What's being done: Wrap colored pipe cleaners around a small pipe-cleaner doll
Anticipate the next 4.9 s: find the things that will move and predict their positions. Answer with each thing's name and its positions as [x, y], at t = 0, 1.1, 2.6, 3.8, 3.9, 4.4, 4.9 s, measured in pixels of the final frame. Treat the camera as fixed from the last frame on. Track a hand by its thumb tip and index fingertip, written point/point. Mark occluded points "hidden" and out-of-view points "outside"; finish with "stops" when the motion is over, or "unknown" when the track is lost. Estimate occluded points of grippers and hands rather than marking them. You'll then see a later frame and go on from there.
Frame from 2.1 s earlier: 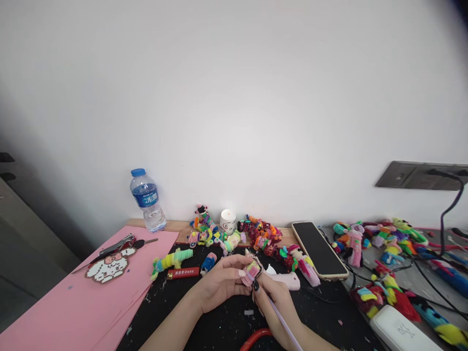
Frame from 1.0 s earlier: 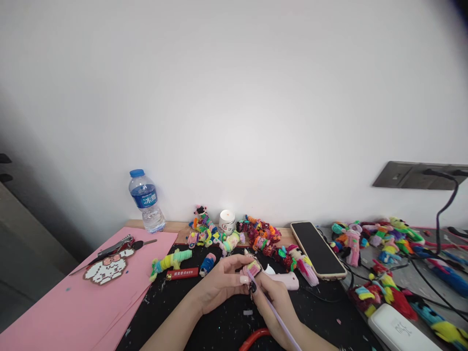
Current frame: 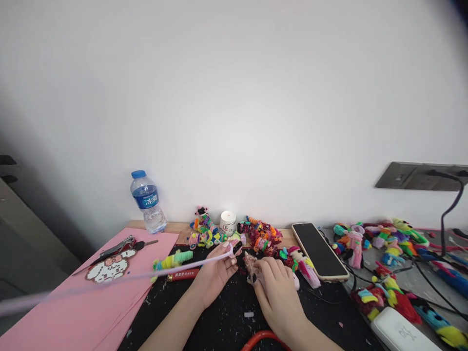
pale pink hot glue gun: [260, 269] [260, 281] [268, 276] stops
left hand: [230, 245]/[233, 242] [224, 241]/[223, 253] [237, 248]/[235, 260] [237, 252]/[240, 253] [238, 251]/[240, 253] [238, 250]/[238, 253] [237, 250]/[236, 252]
right hand: [260, 278]/[253, 270] [282, 292]/[264, 271] [265, 286]/[272, 292] [265, 281]/[270, 289] [265, 282]/[271, 290] stops

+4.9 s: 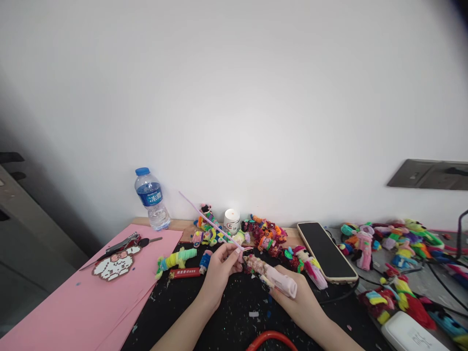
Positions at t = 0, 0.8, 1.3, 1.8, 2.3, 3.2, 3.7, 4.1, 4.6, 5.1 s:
small pink doll with long lavender pipe cleaner: [241, 253] [241, 254] [241, 252] [240, 252] [241, 253] [241, 252] [240, 251] [237, 249] [239, 252] [252, 264]
left hand: [242, 249]/[240, 251] [239, 247]/[240, 250] [238, 246]/[238, 249] [237, 245]/[237, 248] [238, 245]/[238, 249] [237, 245]/[238, 249] [236, 246]/[237, 248] [234, 243]/[234, 245] [237, 245]/[237, 248] [250, 262]/[251, 261]
right hand: [270, 286]/[278, 292] [270, 286]/[279, 293] [270, 287]/[279, 293] [271, 287]/[278, 293] [270, 287]/[277, 293] [270, 288]/[278, 294] [271, 288]/[276, 294] [270, 286]/[272, 291] [284, 284]/[274, 264] [278, 290]/[270, 264]

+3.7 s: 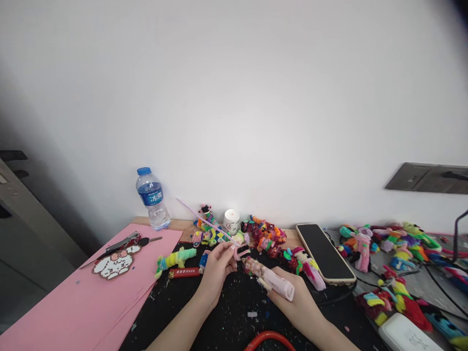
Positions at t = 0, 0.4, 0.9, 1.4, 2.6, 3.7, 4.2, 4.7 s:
small pink doll with long lavender pipe cleaner: [239, 252] [236, 250] [239, 252] [252, 265] [255, 265] [255, 260] stops
pale pink hot glue gun: [269, 277] [270, 279] [268, 270] [266, 272] [280, 277] stops
left hand: [236, 246]/[237, 249] [233, 243]/[234, 246] [237, 245]/[237, 248] [250, 262]/[250, 261] [252, 266]/[254, 262] [251, 267]/[251, 257] [252, 267]/[255, 258] [252, 265]/[255, 259]
right hand: [270, 289]/[275, 295] [269, 287]/[271, 292] [283, 284]/[273, 265] [277, 291]/[269, 264] [269, 297]/[255, 287] stops

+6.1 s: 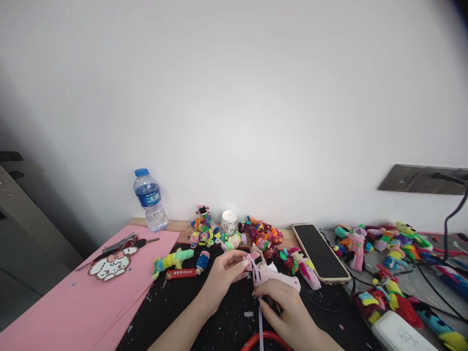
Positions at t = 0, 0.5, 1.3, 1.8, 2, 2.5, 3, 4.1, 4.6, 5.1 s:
small pink doll with long lavender pipe cleaner: [252, 261] [253, 263] [254, 266] [255, 266] [255, 267] [258, 273] stops
left hand: [248, 260]/[250, 257] [247, 261]/[249, 257] [248, 262]/[251, 260] [249, 263]/[252, 261] [248, 263]/[251, 262] [250, 268]/[255, 266] [251, 269]/[255, 268] stops

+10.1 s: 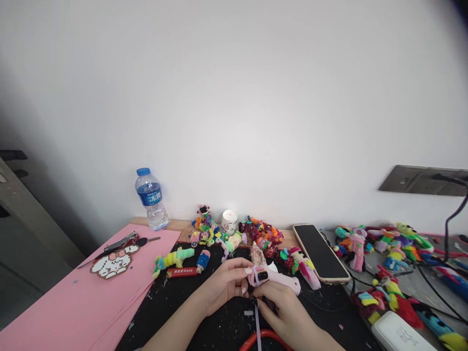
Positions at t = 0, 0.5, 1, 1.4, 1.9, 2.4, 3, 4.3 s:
small pink doll with long lavender pipe cleaner: [258, 276] [258, 277] [257, 275] [257, 273] [258, 272] [253, 265] stops
left hand: [252, 271]/[255, 270] [251, 271]/[255, 270] [251, 270]/[255, 269] [250, 270]/[254, 267] [250, 269]/[253, 265] [247, 263]/[248, 257] stops
right hand: [261, 301]/[251, 304] [261, 301]/[252, 304] [261, 299]/[253, 301] [262, 300]/[255, 303] [262, 300]/[255, 302] [265, 298]/[258, 295] [264, 292]/[259, 268] [266, 297]/[255, 269]

